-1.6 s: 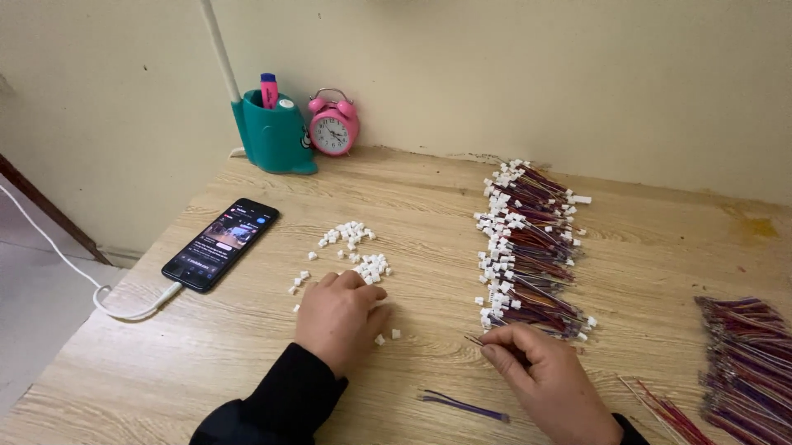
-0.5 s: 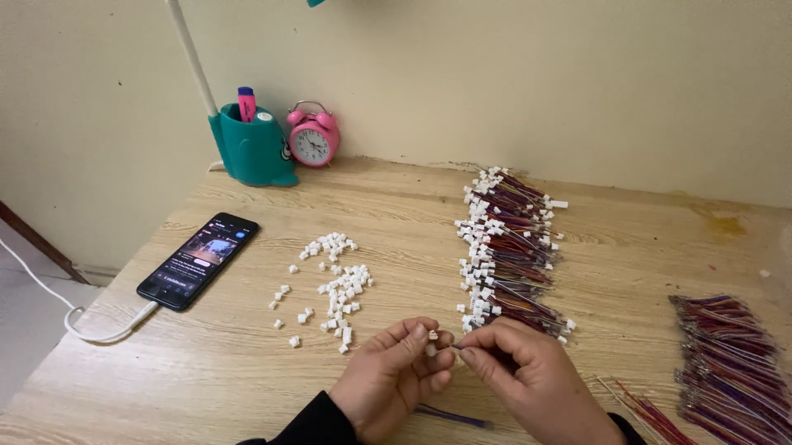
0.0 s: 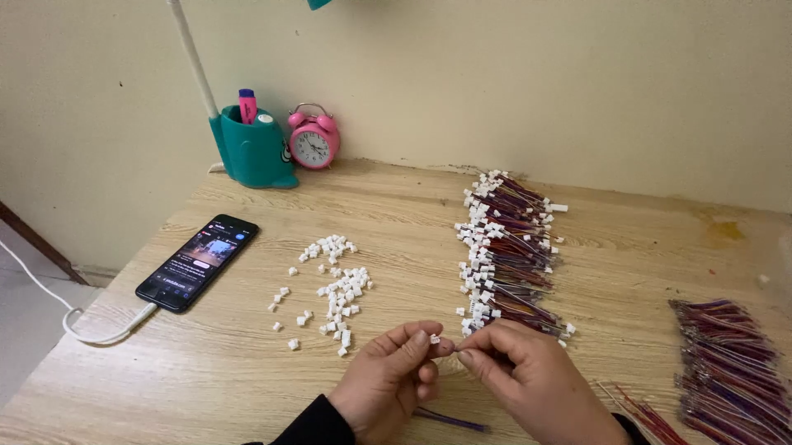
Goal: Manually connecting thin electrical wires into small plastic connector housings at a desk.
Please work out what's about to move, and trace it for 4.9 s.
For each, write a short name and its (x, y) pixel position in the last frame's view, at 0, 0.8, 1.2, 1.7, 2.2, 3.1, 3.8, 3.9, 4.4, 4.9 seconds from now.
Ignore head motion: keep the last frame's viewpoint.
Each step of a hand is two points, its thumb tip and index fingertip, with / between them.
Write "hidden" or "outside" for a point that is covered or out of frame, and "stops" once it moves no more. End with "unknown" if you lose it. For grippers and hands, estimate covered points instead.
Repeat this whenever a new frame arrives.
short reddish wire pair: (489, 357) (492, 360) (494, 364) (488, 363) (486, 364) (505, 322) hidden hidden hidden hidden
small white connector housing: (434, 339) (443, 350) (446, 354) (447, 355) (448, 355) (481, 316) hidden hidden hidden hidden
small white connector housing: hidden hidden hidden hidden hidden (399, 337) (435, 363) (437, 363) (446, 352) (423, 329)
left hand: (426, 336)/(436, 328) (435, 349)/(440, 339) (440, 354)/(446, 345) (440, 352)/(449, 345) (443, 352)/(449, 347) (409, 352)/(411, 313) (439, 374)/(442, 313) (440, 364)/(437, 313) (440, 354)/(442, 339) (415, 335)/(424, 321)
right hand: (463, 357)/(461, 360) (465, 357)/(467, 367) (468, 363)/(471, 370) (466, 359)/(468, 366) (466, 359)/(465, 361) (494, 325)/(490, 311) (445, 364)/(429, 350) (444, 363)/(429, 348) (449, 358)/(447, 341) (438, 395)/(440, 371)

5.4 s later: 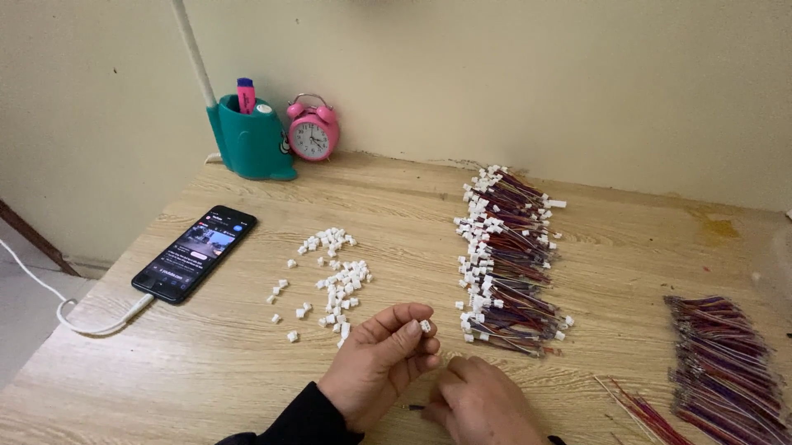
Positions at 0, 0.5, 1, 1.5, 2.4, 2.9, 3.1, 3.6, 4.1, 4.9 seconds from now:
purple wire pair: (433, 410) (474, 354) (487, 350) stops
small white connector housing: (426, 326) (425, 328) (437, 340) (436, 340) (439, 346) (440, 348) (440, 349) (441, 348) (441, 348) (448, 349)
left hand: (418, 329)/(428, 314) (418, 328)/(427, 318) (429, 337)/(441, 330) (427, 338)/(441, 329) (431, 342)/(444, 334) (433, 345)/(445, 338) (434, 345)/(447, 339) (437, 344)/(448, 338) (438, 345)/(447, 338) (442, 349)/(450, 341)
right hand: (426, 409)/(446, 395) (461, 350)/(466, 358) (458, 346)/(451, 347) (461, 349)/(467, 365) (462, 351)/(475, 371) (463, 352)/(473, 372) (462, 354)/(470, 369) (459, 353)/(456, 365) (457, 353)/(446, 362) (459, 347)/(452, 356)

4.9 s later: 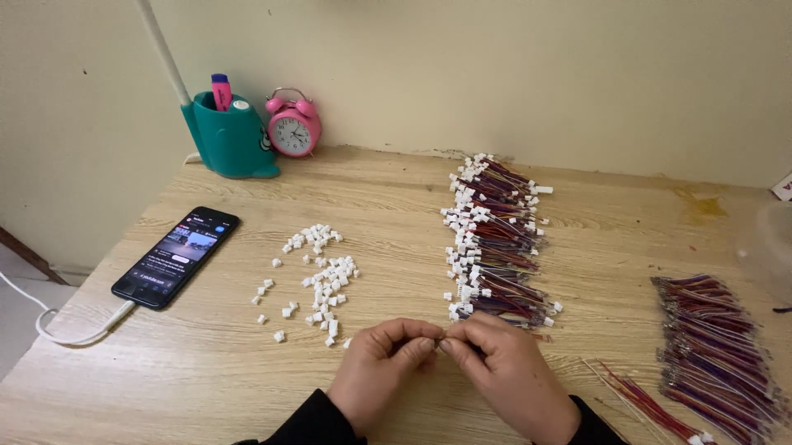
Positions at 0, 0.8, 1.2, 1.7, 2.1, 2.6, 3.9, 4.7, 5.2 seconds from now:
pile of wires with white connectors: (495, 244) (488, 245) (488, 226) (493, 200) (497, 209) stops
small bundle of red and orange wires: (643, 402) (643, 402) (643, 402) (643, 402) (643, 402) (672, 429) (505, 424) (460, 401) (460, 401)
single dark purple wire: hidden hidden hidden hidden hidden hidden (626, 418) (553, 387) (479, 331)
small white connector housing: hidden hidden hidden (440, 276) hidden hidden hidden hidden (421, 323)
left hand: (431, 342)/(439, 334) (430, 350)/(436, 329) (433, 350)/(440, 333) (430, 354)/(434, 330) (451, 297)/(459, 273) (427, 344)/(443, 327) (407, 357)/(433, 335) (412, 347)/(433, 331) (419, 322)/(419, 306)
right hand: (447, 341)/(440, 350) (462, 350)/(475, 270) (457, 299)/(458, 232) (462, 251)/(466, 198) (583, 259)/(581, 213) outside/(650, 395) (481, 425)/(471, 401) (551, 383)/(556, 395) (471, 323)/(463, 317)

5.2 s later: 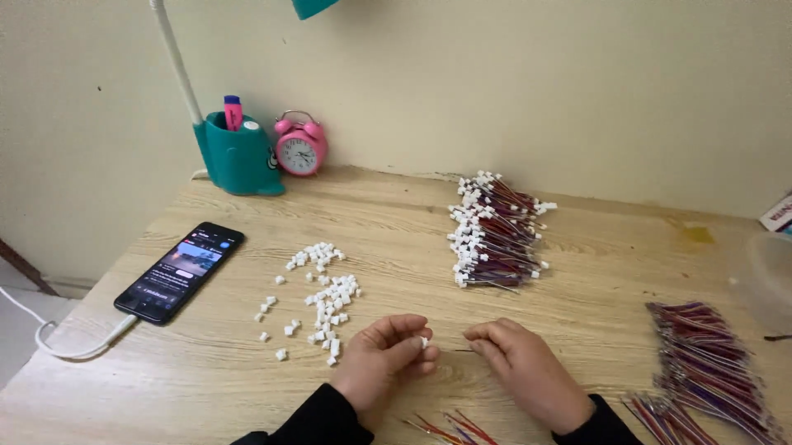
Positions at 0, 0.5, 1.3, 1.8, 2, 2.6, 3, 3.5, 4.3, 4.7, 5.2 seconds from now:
single dark purple wire: (480, 351) (480, 346) (482, 345) (483, 345) (480, 345) (481, 347) (482, 348) (481, 347) (501, 323) (500, 318) (494, 320)
small white connector housing: (423, 342) (432, 342) (441, 347) (438, 342) (437, 345) (439, 348) (441, 351) (443, 352) (464, 321) stops
left hand: (421, 341)/(421, 325) (432, 348)/(433, 332) (438, 354)/(434, 339) (432, 348)/(434, 332) (434, 352)/(436, 335) (434, 356)/(437, 340) (435, 358)/(437, 343) (438, 359)/(440, 344) (419, 342)/(421, 319) (432, 361)/(438, 339) (454, 387)/(463, 372)
right hand: (472, 343)/(464, 337) (465, 346)/(459, 353) (464, 352)/(462, 355) (463, 352)/(466, 347) (462, 351)/(465, 347) (464, 348)/(461, 348) (462, 350)/(463, 355) (460, 351)/(459, 356) (481, 324)/(471, 320) (485, 328)/(482, 307) outside/(508, 441)

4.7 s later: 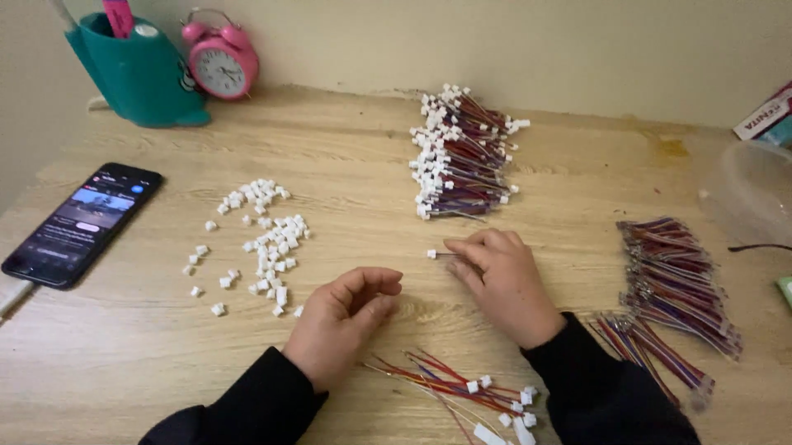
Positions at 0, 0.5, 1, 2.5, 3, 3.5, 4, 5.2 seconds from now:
red wire with white connector: (441, 366) (450, 371) (450, 346) (456, 354) stops
single orange-red wire: hidden hidden hidden (446, 305) (432, 290) (445, 276) (442, 280) (440, 283)
small white connector housing: hidden (321, 303) (321, 303) (321, 303) (322, 304) (359, 291) (405, 275) (416, 281)
left hand: (393, 304)/(399, 280) (416, 330)/(425, 314) (422, 335)/(428, 323) (307, 321)/(307, 296) (323, 310)/(322, 302) (407, 268)/(399, 268) (398, 269)/(407, 265) (410, 288)/(413, 272)
right hand: (450, 265)/(446, 242) (463, 400)/(474, 378) (464, 355)/(467, 350) (452, 314)/(445, 309) (438, 296)/(431, 296) (449, 282)/(442, 281) (446, 284)/(452, 297) (443, 287)/(454, 305)

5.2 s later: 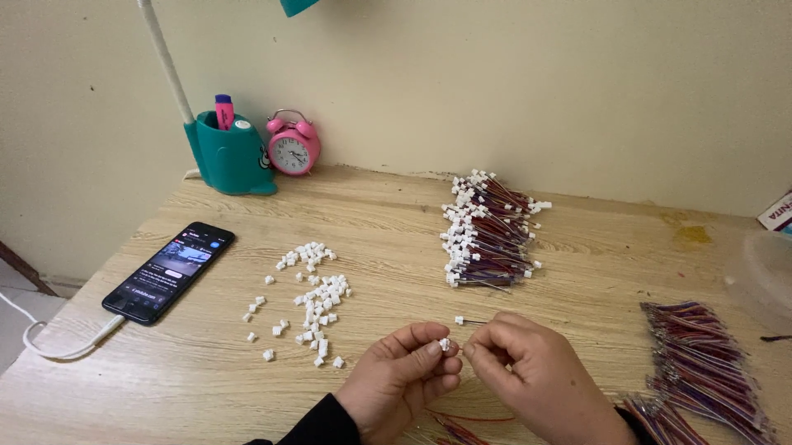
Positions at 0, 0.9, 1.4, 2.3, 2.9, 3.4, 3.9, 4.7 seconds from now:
small white connector housing: (444, 344) (448, 349) (457, 346) (461, 338) (463, 333) (443, 334) (418, 336) hidden
left hand: (438, 349)/(441, 335) (445, 354)/(446, 343) (455, 348)/(457, 340) (221, 281)/(152, 273) (430, 345)/(437, 324) (460, 337)/(458, 334) (419, 345)/(418, 326) (426, 391)/(442, 382)
right hand: (468, 350)/(478, 368) (464, 351)/(467, 367) (476, 346)/(476, 348) unknown

